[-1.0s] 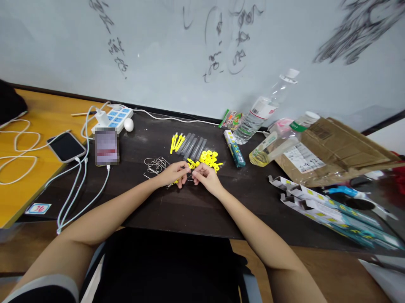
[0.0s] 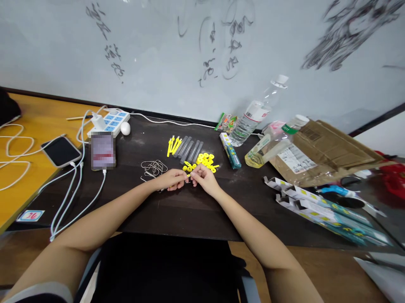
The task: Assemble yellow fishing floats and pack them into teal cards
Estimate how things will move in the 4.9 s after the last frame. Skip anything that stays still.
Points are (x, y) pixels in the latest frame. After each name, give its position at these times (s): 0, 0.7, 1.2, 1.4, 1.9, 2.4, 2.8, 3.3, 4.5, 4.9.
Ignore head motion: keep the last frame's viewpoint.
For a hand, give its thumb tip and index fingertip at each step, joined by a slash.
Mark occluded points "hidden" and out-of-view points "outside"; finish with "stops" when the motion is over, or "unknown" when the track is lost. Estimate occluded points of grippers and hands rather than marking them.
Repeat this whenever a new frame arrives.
yellow plastic float stem: (179, 180) (183, 177) (183, 177) (184, 178) (184, 178) (184, 180) (184, 179) (183, 181) (183, 171) (184, 173)
left hand: (190, 177)/(187, 183) (185, 179)/(185, 185) (186, 179)/(183, 185) (186, 179)/(183, 186) (186, 180)/(183, 186) (187, 181)/(188, 182) (187, 182)/(183, 186) (183, 182)/(182, 188) (187, 177)/(185, 172) (191, 179)/(188, 175)
right hand: (190, 174)/(194, 175) (189, 177)/(192, 180) (187, 178)/(190, 181) (187, 178)/(190, 181) (187, 177)/(191, 181) (187, 177)/(192, 180) (187, 178)/(191, 180) (188, 182)/(191, 185) (189, 177)/(189, 176) (189, 180)/(186, 166)

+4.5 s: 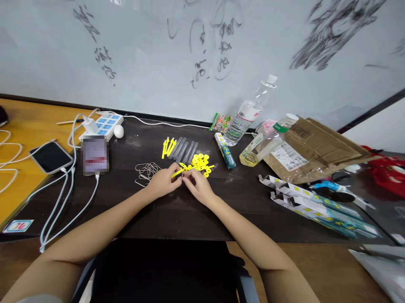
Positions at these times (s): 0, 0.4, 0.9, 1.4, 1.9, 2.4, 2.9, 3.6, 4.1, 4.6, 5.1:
yellow plastic float stem: (177, 173) (179, 175) (179, 176) (184, 182) (183, 181) (180, 178) (177, 182) (172, 159) (177, 172) (180, 166) (172, 158)
metal wire hook: hidden hidden hidden hidden (190, 180) hidden hidden (187, 177) (184, 178) (181, 180) (178, 182)
left hand: (182, 179)/(180, 174) (185, 181)/(182, 177) (185, 182)/(184, 179) (187, 188)/(186, 185) (186, 184)/(179, 185) (182, 181)/(180, 182) (183, 184)/(179, 182) (172, 160)/(171, 161) (174, 160)/(177, 159) (184, 172)/(184, 174) (179, 166)/(181, 168)
right hand: (184, 179)/(184, 178) (184, 182)/(180, 168) (186, 179)/(180, 169) (187, 172)/(186, 176) (190, 169)/(194, 174) (186, 174)/(189, 177) (181, 183)/(187, 184) (191, 168)/(196, 172) (181, 181)/(185, 184) (183, 178)/(185, 182) (180, 183)/(177, 186)

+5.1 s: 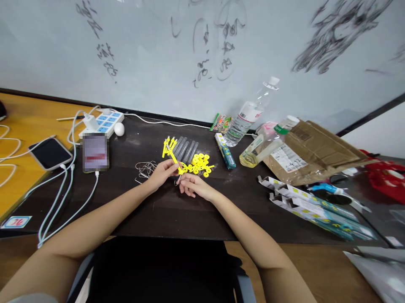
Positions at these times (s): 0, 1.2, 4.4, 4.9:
yellow plastic float stem: (173, 157) (172, 173) (168, 190) (166, 194)
metal wire hook: (178, 181) (164, 193) (154, 204) (156, 206)
left hand: (180, 165)/(182, 167) (178, 163)/(181, 167) (186, 177)/(186, 175) (186, 181)/(184, 178)

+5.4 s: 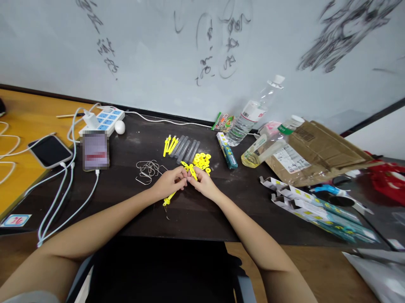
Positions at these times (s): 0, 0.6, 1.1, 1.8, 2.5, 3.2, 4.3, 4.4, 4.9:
metal wire hook: (166, 214) (168, 216) (170, 211) (168, 210) (174, 215) (175, 224) (168, 220) (167, 221) (171, 226)

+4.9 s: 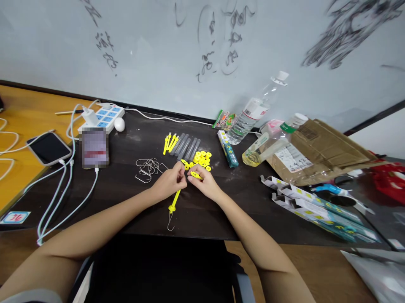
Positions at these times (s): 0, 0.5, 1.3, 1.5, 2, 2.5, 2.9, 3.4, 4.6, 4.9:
yellow plastic float stem: (176, 199) (163, 202) (165, 200) (166, 199) (167, 193) (163, 199) (165, 198) (166, 196) (179, 192) (178, 182)
metal wire hook: (170, 224) (158, 217) (155, 220) (156, 218) (160, 214) (163, 210) (161, 206) (163, 210) (169, 219) (175, 207)
flat yellow plastic float tip: (195, 175) (190, 178) (191, 177) (190, 176) (191, 177) (188, 175) (192, 178) (188, 175) (191, 169) (181, 155)
left hand: (184, 181)/(182, 176) (182, 181)/(182, 176) (183, 182)/(181, 174) (182, 182)/(181, 172) (184, 177)/(179, 170) (184, 175)/(181, 172) (179, 175)/(180, 176) (184, 172)/(181, 171) (191, 175)/(189, 178) (183, 164)/(183, 166)
right hand: (189, 177)/(189, 176) (188, 181)/(187, 179) (188, 179)/(187, 178) (188, 178)/(186, 179) (189, 179)/(187, 180) (189, 176)/(190, 180) (187, 177)/(189, 178) (187, 178)/(187, 173) (194, 173)/(190, 161) (189, 175)/(187, 175)

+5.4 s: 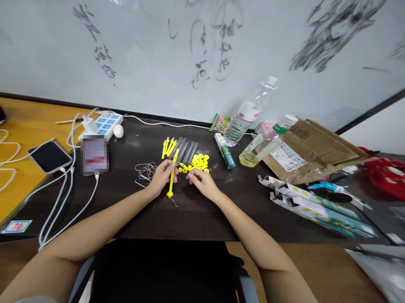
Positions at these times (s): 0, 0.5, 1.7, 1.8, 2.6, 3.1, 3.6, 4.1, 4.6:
yellow plastic float stem: (172, 180) (171, 182) (172, 183) (172, 182) (174, 192) (175, 185) (185, 178) (189, 170) (189, 175)
metal wire hook: (175, 204) (176, 203) (177, 202) (177, 202) (170, 209) (166, 206) (174, 197) (170, 198) (176, 197)
flat yellow plastic float tip: (176, 157) (177, 158) (176, 158) (177, 158) (193, 170) (193, 170) (202, 162) (204, 162) (206, 164)
clear plastic tube: (193, 152) (193, 152) (192, 152) (194, 147) (209, 154) (201, 162) (206, 159) (205, 161) (206, 163)
left hand: (178, 164)/(177, 167) (179, 166)/(177, 169) (178, 166)/(176, 168) (178, 166)/(176, 169) (189, 180)/(185, 182) (181, 177)/(184, 174) (187, 179)/(188, 172) (186, 175)/(183, 183) (189, 180)/(186, 180)
right hand: (188, 176)/(187, 180) (201, 152)/(196, 151) (201, 148)/(199, 147) (200, 148)/(200, 145) (203, 161)/(204, 162) (195, 169)/(197, 165) (197, 168)/(199, 163) (196, 170)/(195, 164) (197, 171)/(197, 166)

